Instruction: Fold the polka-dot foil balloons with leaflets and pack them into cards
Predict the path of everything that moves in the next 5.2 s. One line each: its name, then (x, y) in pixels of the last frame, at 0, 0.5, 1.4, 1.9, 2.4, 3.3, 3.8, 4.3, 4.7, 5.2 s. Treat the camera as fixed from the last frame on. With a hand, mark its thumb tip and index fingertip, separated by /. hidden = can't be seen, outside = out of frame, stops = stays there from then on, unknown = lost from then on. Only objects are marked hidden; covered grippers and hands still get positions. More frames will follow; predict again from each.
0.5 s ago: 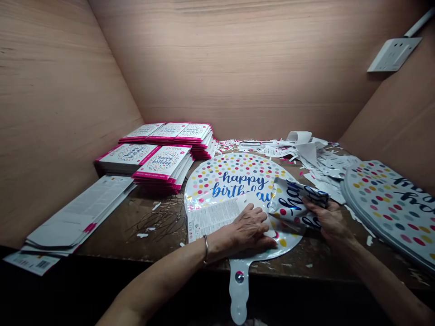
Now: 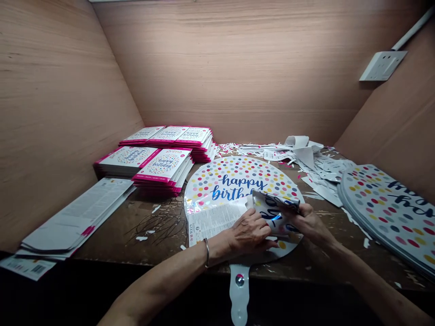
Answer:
folded polka-dot foil balloon: (277, 216) (275, 223) (258, 218) hidden hidden hidden hidden hidden hidden hidden
pink and white birthday card sleeve: (221, 225) (221, 224) (225, 216) (227, 219) (227, 217) (235, 217) (234, 217) (240, 221) stops
left hand: (280, 250)/(263, 236) (274, 245)/(264, 240) (219, 226)/(219, 207) (216, 231)/(219, 206) (215, 224)/(219, 206) (256, 238)/(251, 211) (253, 235)/(251, 212) (259, 243)/(255, 215) (263, 247)/(259, 218) (262, 247)/(259, 218)
right hand: (280, 211)/(284, 216) (277, 209)/(269, 197) (252, 229)/(239, 217) (236, 230)/(229, 227) (239, 225)/(231, 221) (261, 225)/(260, 230) (258, 233)/(247, 230) (284, 208)/(281, 213) (269, 234)/(268, 239) (275, 239)/(261, 233)

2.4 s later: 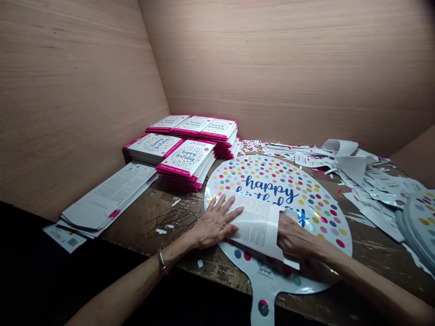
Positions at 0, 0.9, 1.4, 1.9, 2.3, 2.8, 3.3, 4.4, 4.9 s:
pink and white birthday card sleeve: (251, 225) (259, 225) (258, 227) (266, 233) (268, 233) (268, 232) (271, 237) (279, 236) (280, 240)
left hand: (237, 230)/(242, 210) (286, 258)/(279, 223) (281, 253)/(279, 224) (290, 267)/(284, 229) (296, 273)/(290, 234) (295, 272)/(289, 234) (296, 277)/(293, 236) (301, 274)/(299, 240) (305, 286)/(302, 243)
right hand: (266, 238)/(256, 231) (291, 243)/(289, 248) (289, 254)/(274, 245) (329, 231)/(322, 236) (301, 256)/(299, 261) (312, 267)/(292, 254) (318, 248)/(309, 251) (316, 275)/(294, 264) (324, 249)/(318, 252)

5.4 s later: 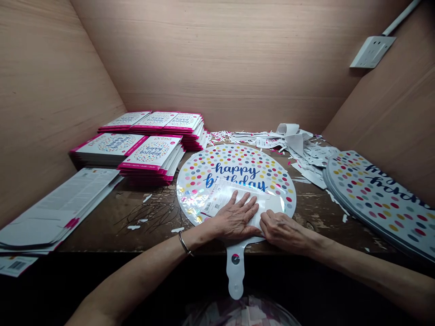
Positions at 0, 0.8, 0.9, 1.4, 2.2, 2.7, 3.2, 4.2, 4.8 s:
pink and white birthday card sleeve: (243, 206) (244, 209) (244, 208) (252, 212) (243, 205) (247, 224) (274, 226) (247, 258) (251, 299)
left hand: (261, 233)/(260, 207) (261, 235)/(262, 207) (259, 234)/(262, 208) (254, 241)/(249, 226) (235, 227)/(237, 226) (239, 269)/(251, 251) (253, 259)/(264, 247) (272, 190)/(267, 194) (268, 206)/(262, 208)
right hand: (270, 224)/(268, 228) (295, 198)/(295, 205) (315, 215)/(317, 223) (305, 266)/(293, 251) (260, 219)/(261, 222) (274, 257)/(257, 249) (315, 280)/(305, 263) (276, 200)/(263, 199) unknown

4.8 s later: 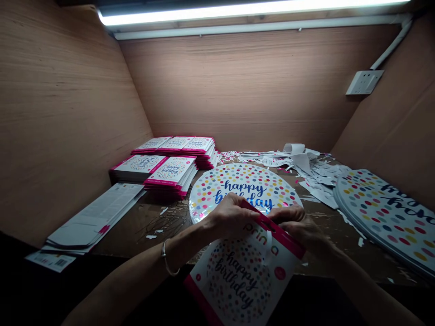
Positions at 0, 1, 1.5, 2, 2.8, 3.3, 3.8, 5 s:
pink and white birthday card sleeve: (241, 274) (246, 207) (188, 160) (192, 145) (196, 143) stops
round polka-dot foil balloon: (245, 198) (245, 198) (245, 198) (245, 198) (251, 203) (253, 205) (254, 204) hidden
left hand: (266, 217)/(263, 220) (228, 241)/(234, 216) (185, 158)/(189, 158) (196, 150)/(194, 145) (243, 270)/(247, 227) (248, 278)/(252, 244) (255, 246)/(252, 254) (207, 237)/(214, 240)

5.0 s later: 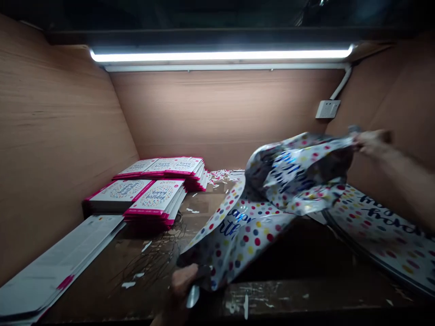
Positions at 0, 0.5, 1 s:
round polka-dot foil balloon: (235, 235) (254, 250) (286, 274)

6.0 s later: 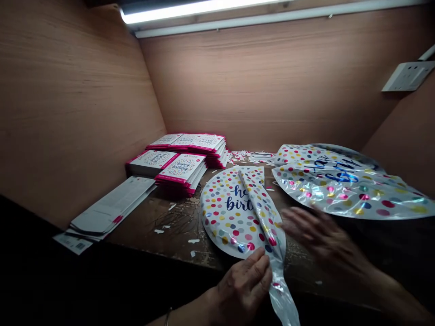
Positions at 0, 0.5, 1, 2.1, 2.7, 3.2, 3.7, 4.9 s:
round polka-dot foil balloon: (243, 216) (248, 235) (250, 244) (251, 206) (253, 226) (258, 235) (270, 233) (232, 194)
left hand: (266, 291)/(276, 273) (217, 293)/(232, 242) (192, 261)/(209, 252) (199, 210)/(197, 213) (192, 209)/(189, 213) (254, 316)/(258, 254) (277, 320)/(284, 277) unknown
right hand: (291, 242)/(273, 231) (295, 268)/(280, 258) (315, 295)/(297, 264) (315, 241)/(310, 234) (316, 251)/(321, 244) (327, 310)/(316, 278) (317, 245)/(298, 237) (230, 171)/(237, 170)

